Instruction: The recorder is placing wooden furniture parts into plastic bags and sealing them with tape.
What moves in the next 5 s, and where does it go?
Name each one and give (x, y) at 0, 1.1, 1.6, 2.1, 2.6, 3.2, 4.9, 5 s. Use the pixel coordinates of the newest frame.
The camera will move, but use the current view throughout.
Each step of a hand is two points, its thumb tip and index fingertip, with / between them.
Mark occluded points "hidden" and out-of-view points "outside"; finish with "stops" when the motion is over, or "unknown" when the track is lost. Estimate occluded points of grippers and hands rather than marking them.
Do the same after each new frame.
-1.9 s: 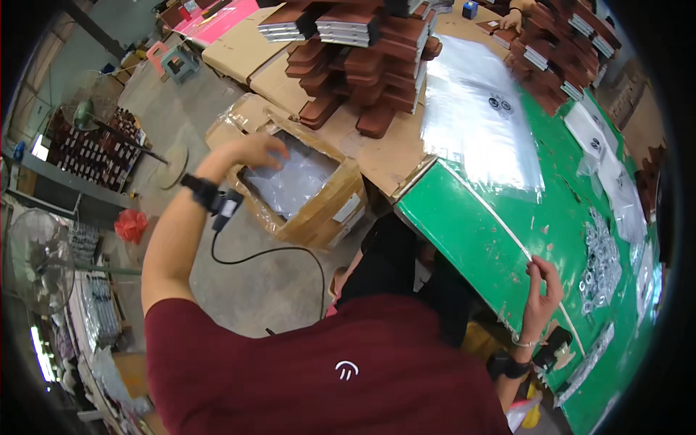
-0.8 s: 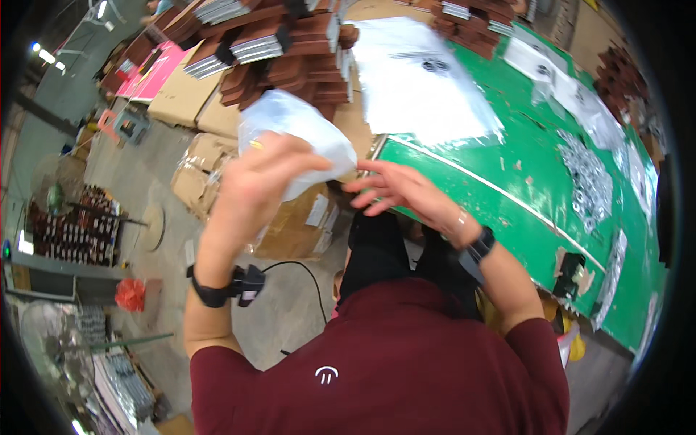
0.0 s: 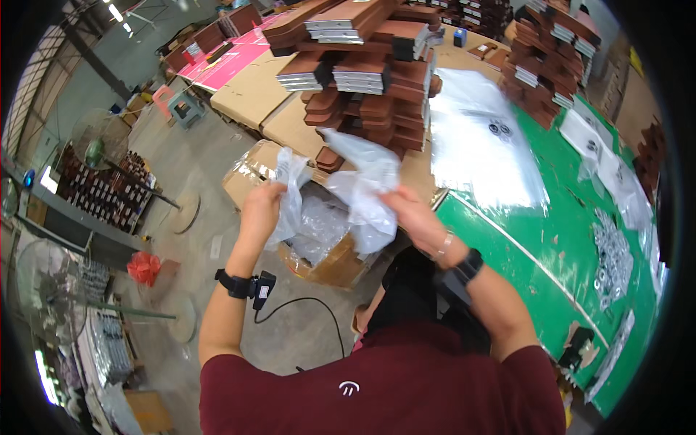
small frosted plastic bag: (364, 185) (486, 261) (475, 263) (495, 269) (493, 250) (511, 261) (507, 252) (507, 252)
brown wooden part with white label: hidden hidden hidden hidden hidden outside hidden (571, 107)
plain brown wooden part: hidden hidden hidden hidden hidden outside hidden (579, 122)
left hand: (289, 203)/(292, 187) (471, 232)/(484, 233) (467, 240)/(471, 245) (497, 253)/(494, 230) (474, 202)/(471, 184) (486, 280)/(503, 240) (464, 272)/(486, 237) (465, 288)/(494, 259)
right hand: (380, 192)/(368, 194) (525, 253)/(513, 249) (534, 254)/(537, 236) (512, 241)/(506, 236) (522, 253)/(523, 253) (542, 232)/(546, 197) (613, 89)/(604, 50) (617, 177)/(619, 120)

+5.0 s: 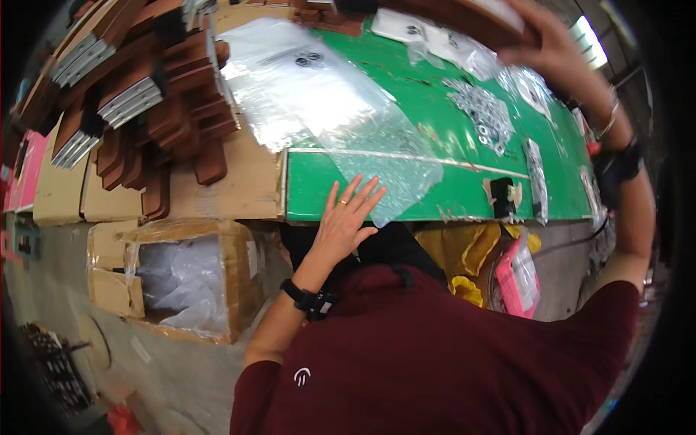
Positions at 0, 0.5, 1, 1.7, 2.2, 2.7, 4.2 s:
small frosted plastic bag: (391, 174) (384, 199) (397, 185) (390, 191) (410, 147) (387, 201) (406, 166)
brown wooden part with white label: (457, 15) (385, 159) (409, 129) (408, 141) (451, 114) (389, 170) (393, 166)
plain brown wooden part: (451, 26) (379, 177) (408, 171) (407, 172) (407, 172) (407, 172) (396, 171)
left hand: (372, 229)/(385, 189) (370, 233)/(382, 215) (383, 181)/(379, 177) (332, 137)/(326, 119) (392, 154)/(393, 144) (382, 219)/(389, 210) (386, 177)/(375, 173)
right hand: (499, 64)/(484, 9) (409, 188)/(414, 156) (426, 179)/(428, 142) (424, 186)/(430, 151) (445, 161)/(457, 139) (406, 198)/(407, 155) (401, 182)/(387, 169)

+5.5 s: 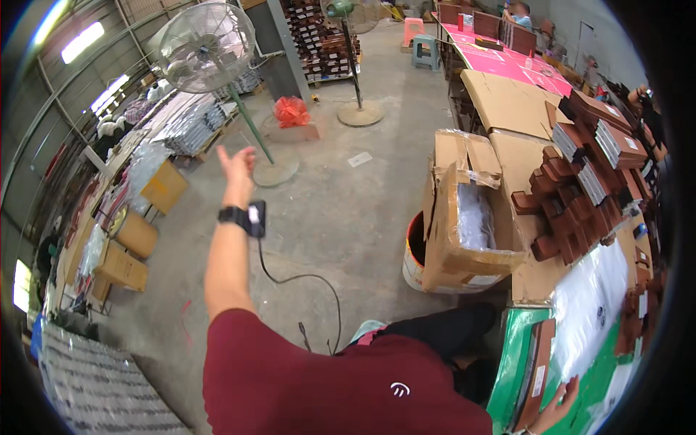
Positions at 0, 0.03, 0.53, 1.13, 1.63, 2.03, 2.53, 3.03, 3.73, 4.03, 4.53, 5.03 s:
small frosted plastic bag: hidden hidden hidden hidden hidden (522, 388) (545, 386) (555, 389) (555, 389) (555, 389) hidden hidden
brown wooden part with white label: (537, 373) (537, 373) (537, 373) (537, 373) (537, 373) (536, 383) (531, 381) (527, 380) (527, 380) (527, 380) (527, 380) (523, 375)
large clear printed plastic bag: (587, 310) (587, 310) (587, 310) (587, 310) (587, 310) (587, 310) (587, 310) (587, 310) (584, 316) (587, 330) (582, 326) (578, 282)
left hand: (262, 155)/(243, 145) (245, 156)/(220, 150) (234, 152)/(201, 152) (240, 153)/(206, 152) (409, 202)/(418, 166) (512, 368)/(549, 368) (506, 373)/(539, 380) (531, 372)/(559, 369) (590, 310)/(586, 312) (605, 299)/(602, 299) (576, 325)/(576, 324) (587, 253)/(584, 255)
right hand: (562, 387)/(576, 379) (562, 385)/(576, 377) (561, 377)/(571, 367) (555, 376)/(563, 366) (538, 390)/(550, 384) (507, 411)/(545, 406) (521, 424)/(534, 425) (527, 426)/(537, 425) (537, 419)/(545, 417) (549, 402)/(558, 398) (563, 346)/(566, 349) (517, 389)/(538, 383)

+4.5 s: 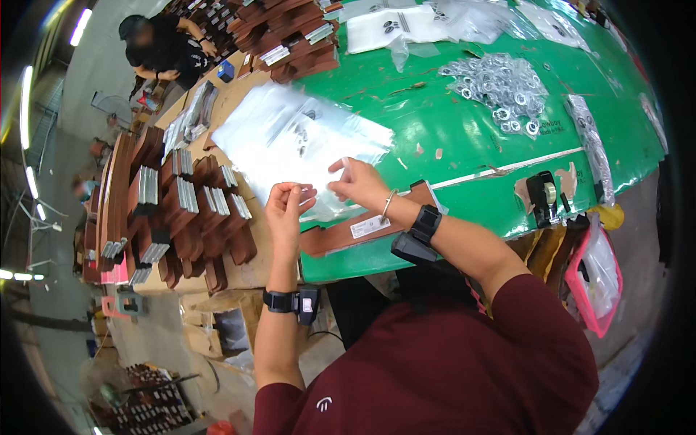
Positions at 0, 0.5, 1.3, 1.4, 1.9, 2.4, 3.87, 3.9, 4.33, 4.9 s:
small frosted plastic bag: hidden hidden (361, 222) (361, 223) (358, 228) (412, 203) hidden hidden hidden hidden
brown wooden part with white label: (368, 226) (371, 224) (375, 234) (373, 225) (373, 240) (426, 211) (357, 200) (357, 202) (351, 219) (343, 233)
plain brown wooden part: hidden (373, 235) (370, 215) (374, 213) (397, 205) (424, 196) hidden hidden hidden hidden
large clear printed plastic bag: (304, 158) (252, 210) (290, 222) (290, 222) (283, 222) (313, 212) (353, 177) (357, 175) (358, 198) (328, 198)
left hand: (298, 187)/(298, 184) (215, 229)/(219, 227) (246, 229)/(245, 227) (246, 231)/(245, 229) (236, 235)/(236, 234) (292, 223)/(274, 203) (366, 286)/(362, 257) (345, 273)/(336, 245) (352, 206)/(322, 175) (289, 212)/(264, 170)
right hand: (327, 186)/(334, 168) (388, 223)/(378, 190) (401, 238)/(371, 203) (397, 232)/(374, 201) (397, 247)/(382, 219) (453, 220)/(428, 186) (372, 235)/(372, 198) (370, 240)/(371, 199) (369, 253)/(364, 204) (376, 259)/(367, 210)

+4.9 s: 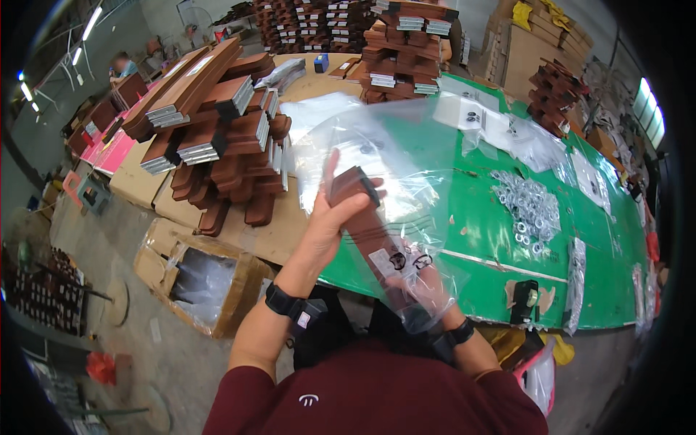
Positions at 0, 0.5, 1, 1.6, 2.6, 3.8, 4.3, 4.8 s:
brown wooden part with white label: (378, 246) (347, 220) (332, 232) (367, 248) (393, 257) (380, 259) stops
large clear printed plastic bag: (383, 212) (367, 199) (366, 219) (378, 226) (400, 236) (432, 246) (402, 246) (401, 247)
small packet of metal washers: hidden hidden hidden hidden hidden (512, 257) (449, 235) (449, 239)
left hand: (366, 200)/(346, 159) (337, 195)/(339, 180) (307, 197)/(316, 188) (290, 238)/(308, 218) (328, 253)/(328, 241) (372, 215)/(372, 190) (422, 246)/(424, 223) (412, 233)/(414, 209)
right hand: (386, 283)/(395, 242) (447, 260)/(446, 222) (437, 251)/(458, 192) (455, 217)/(453, 214) (455, 210)/(452, 204) (511, 249)/(517, 248) (455, 237)/(446, 229) (464, 243)/(452, 235)

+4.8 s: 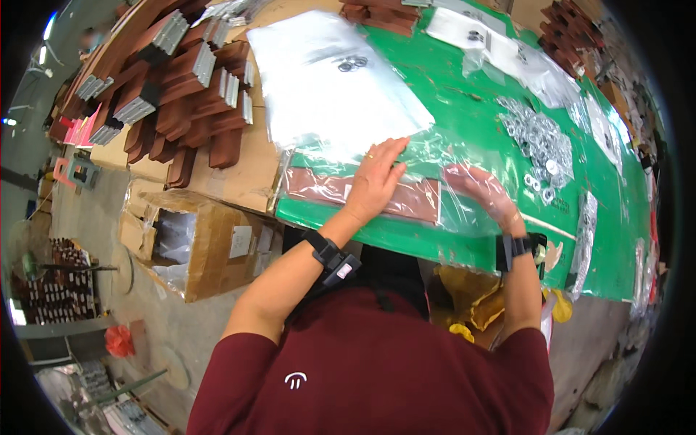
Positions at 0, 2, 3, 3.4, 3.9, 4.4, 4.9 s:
large clear printed plastic bag: (389, 183) (398, 177) (400, 180) (399, 177) (371, 187) (370, 182) (365, 181)
left hand: (403, 166)/(405, 137) (418, 182)/(423, 163) (411, 182)/(413, 157) (416, 185)/(413, 153) (392, 148)/(393, 123) (397, 188)/(414, 159) (380, 165)/(391, 143)
right hand: (466, 181)/(452, 170) (492, 192)/(510, 177) (483, 196)/(484, 202) (467, 175)/(470, 178) (391, 190)/(396, 187) (377, 189)/(380, 181) (384, 202)/(385, 182)

